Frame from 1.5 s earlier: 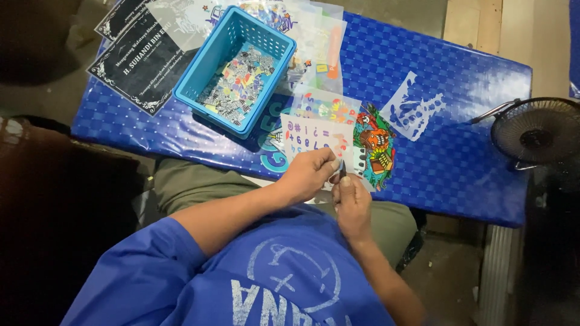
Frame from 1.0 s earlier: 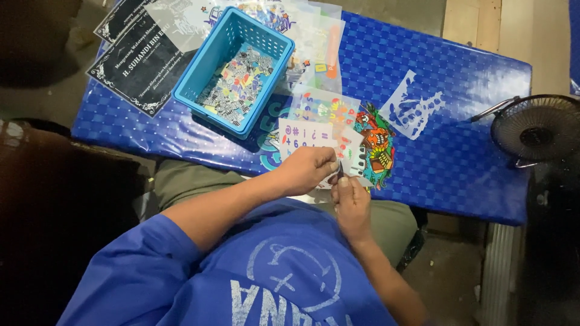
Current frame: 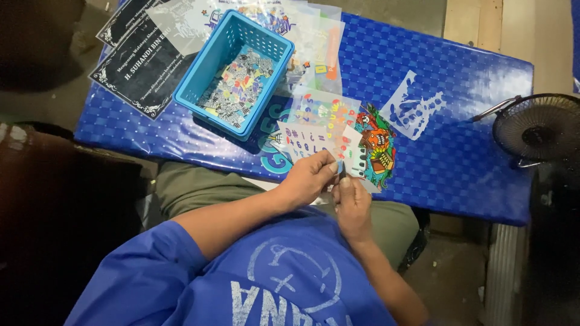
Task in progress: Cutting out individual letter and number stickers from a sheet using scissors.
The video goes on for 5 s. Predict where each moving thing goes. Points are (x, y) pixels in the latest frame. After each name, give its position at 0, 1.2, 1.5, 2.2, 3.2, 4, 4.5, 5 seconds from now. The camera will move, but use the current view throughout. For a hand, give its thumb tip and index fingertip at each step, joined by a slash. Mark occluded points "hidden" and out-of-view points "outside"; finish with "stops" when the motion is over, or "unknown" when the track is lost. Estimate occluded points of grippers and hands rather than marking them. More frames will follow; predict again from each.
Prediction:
red-handled scissors: (343, 174) (344, 172) (344, 176) (345, 176) (347, 172) (345, 177) (355, 157) (356, 140)
alphabet and number sticker sheet: (319, 148) (320, 149) (313, 148) (316, 150) (321, 150) (319, 168) (335, 162) (345, 147)
small cut-out letter sticker: hidden hidden hidden hidden hidden hidden (351, 148) (350, 135)
left hand: (333, 164)/(336, 173) (337, 164)/(337, 174) (336, 168)/(335, 176) (336, 166)/(334, 175) (338, 165)/(338, 170) (338, 170)/(337, 176) (351, 146)/(346, 153) (347, 131)/(342, 136)
right hand: (348, 177)/(337, 198) (349, 174)/(339, 196) (348, 178)/(337, 189) (347, 179)/(334, 191) (351, 173)/(337, 193) (349, 178)/(339, 201) (359, 157)/(346, 176) (359, 142)/(350, 152)

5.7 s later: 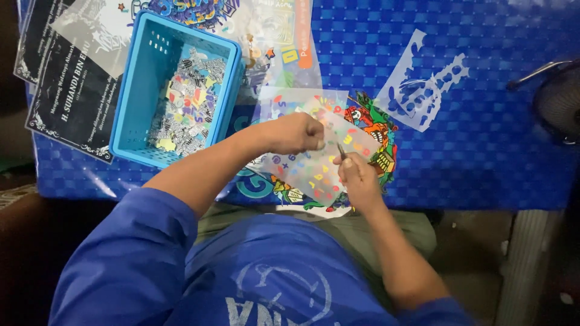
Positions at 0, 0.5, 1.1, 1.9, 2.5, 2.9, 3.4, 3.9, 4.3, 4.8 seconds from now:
red-handled scissors: (343, 156) (375, 180) (383, 178) (369, 191) (344, 185) (342, 183) (356, 194) (369, 209) (368, 195) (373, 212)
alphabet and number sticker sheet: (324, 159) (324, 159) (324, 159) (324, 159) (321, 156) (315, 168) (306, 156) (311, 184) (318, 174) (311, 190)
small cut-out letter sticker: (321, 144) (238, 129) hidden hidden hidden hidden hidden hidden hidden hidden
left hand: (320, 144)/(317, 148) (236, 133)/(241, 135) (135, 122)/(142, 119) (289, 194)/(284, 159) (290, 166)/(271, 137) (312, 180)/(289, 153) (277, 170)/(269, 150) (271, 183)/(270, 176) (275, 185)/(274, 175) (264, 180)/(246, 157)
right hand: (348, 159)/(335, 164) (383, 180)/(370, 178) (389, 177)/(377, 175) (358, 189)/(356, 185) (329, 199)/(331, 187) (328, 199)/(326, 187) (347, 193)/(347, 185) (370, 189)/(361, 179) (364, 186)/(359, 182) (370, 200)/(366, 204)

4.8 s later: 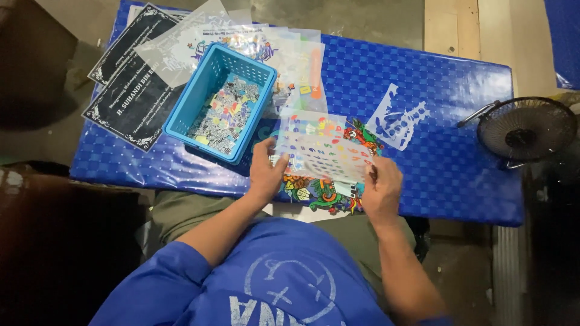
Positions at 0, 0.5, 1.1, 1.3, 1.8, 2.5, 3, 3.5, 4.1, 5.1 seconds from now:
red-handled scissors: (372, 175) (356, 177) (338, 195) (341, 200) (349, 202) (356, 201) (358, 200) (356, 205) (335, 190) (360, 191)
alphabet and number sticker sheet: (326, 157) (329, 178) (305, 148) (304, 145) (329, 142) (337, 163) (342, 182) (315, 154) (307, 154) (329, 152)
left hand: (286, 156)/(273, 141) (309, 173)/(302, 172) (305, 158)/(307, 158) (302, 158)/(302, 158) (314, 171)/(317, 173) (306, 169)/(305, 173) (302, 171)/(307, 172) (298, 161)/(303, 167) (305, 165)/(308, 165) (308, 173)/(308, 171)
right hand: (371, 164)/(367, 170) (364, 170)/(353, 168) (345, 195)/(326, 187) (322, 200)/(315, 196) (350, 187)/(342, 173) (346, 185)/(349, 193) (347, 192)/(350, 192) (363, 193)/(342, 186) (330, 188)/(319, 187) (347, 183)/(358, 194)

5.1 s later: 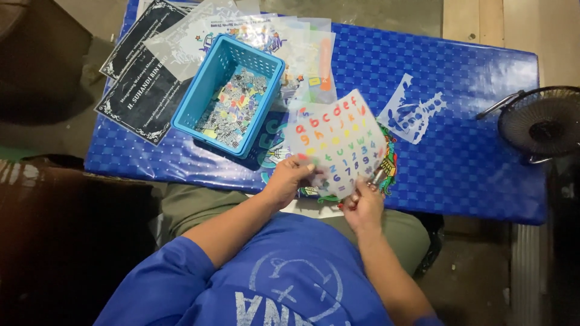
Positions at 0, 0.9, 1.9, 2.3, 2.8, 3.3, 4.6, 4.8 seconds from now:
red-handled scissors: (370, 185) (363, 181) (326, 195) (325, 195) (331, 196) (328, 197) (328, 198) (326, 212)
alphabet and number sticker sheet: (337, 145) (313, 150) (312, 148) (310, 143) (313, 149) (316, 156) (320, 164) (324, 175)
left hand: (315, 167)/(316, 164) (312, 164)/(313, 171) (317, 157)/(319, 161) (320, 155)/(320, 156) (319, 160)/(319, 163) (324, 162)/(324, 165) (320, 167)/(321, 168) (318, 169)/(319, 168)
right hand: (356, 177)/(367, 189) (371, 181)/(353, 175) (331, 180)/(317, 199) (330, 181)/(318, 201) (332, 180)/(324, 198) (330, 186)/(322, 198) (325, 187)/(327, 193) (321, 199)/(324, 202)

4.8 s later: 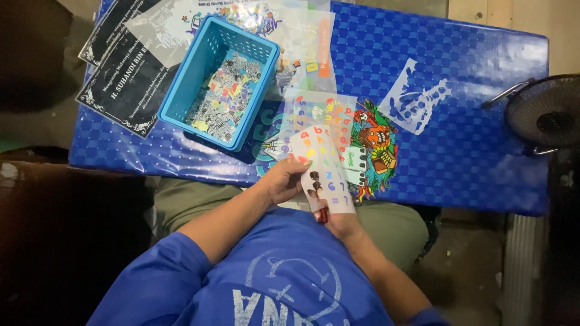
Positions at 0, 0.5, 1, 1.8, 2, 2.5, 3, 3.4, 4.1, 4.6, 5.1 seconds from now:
red-handled scissors: (323, 207) (325, 196) (329, 187) (332, 187) (332, 187) (330, 186) (332, 184) (332, 184) (334, 181) stops
alphabet and number sticker sheet: (322, 169) (317, 160) (314, 156) (320, 160) stops
left hand: (314, 163)/(317, 162) (319, 161)/(319, 167) (317, 162)/(318, 165) (318, 174)/(320, 174) (317, 173)/(320, 175) (320, 172)/(321, 181) (322, 175)/(313, 189) (323, 173)/(317, 188) (321, 177)/(318, 184) (321, 178)/(318, 185) (320, 179)/(313, 189)
right hand: (318, 194)/(322, 197) (321, 181)/(319, 206) (326, 178)/(316, 197) (335, 177)/(318, 203) (339, 178)/(320, 204) (335, 177)/(320, 205) (338, 179)/(325, 201) (338, 178)/(327, 197) (336, 182)/(332, 189) (344, 181)/(331, 183) (334, 190)/(336, 181)

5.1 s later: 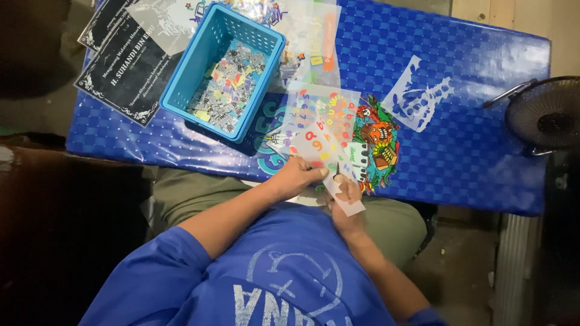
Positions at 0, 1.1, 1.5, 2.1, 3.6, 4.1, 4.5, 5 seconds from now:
red-handled scissors: (337, 176) (337, 176) (337, 176) (332, 207) (333, 179) (334, 180) (330, 181) (328, 181)
alphabet and number sticker sheet: (324, 157) (327, 158) (326, 157) (317, 140) (358, 154) (365, 155) (358, 160) (352, 161)
left hand: (323, 174)/(315, 185) (321, 175)/(316, 184) (320, 175)/(323, 177) (314, 154)/(317, 152) (328, 173)/(331, 173) (331, 173)/(335, 177) (325, 173)/(329, 177) (326, 177)/(329, 181)
right hand: (335, 186)/(337, 177) (324, 188)/(333, 179) (331, 178)/(330, 180) (333, 191)/(318, 192) (339, 178)/(324, 187) (340, 178)/(325, 191) (337, 182)/(322, 192) (334, 183)/(320, 192)

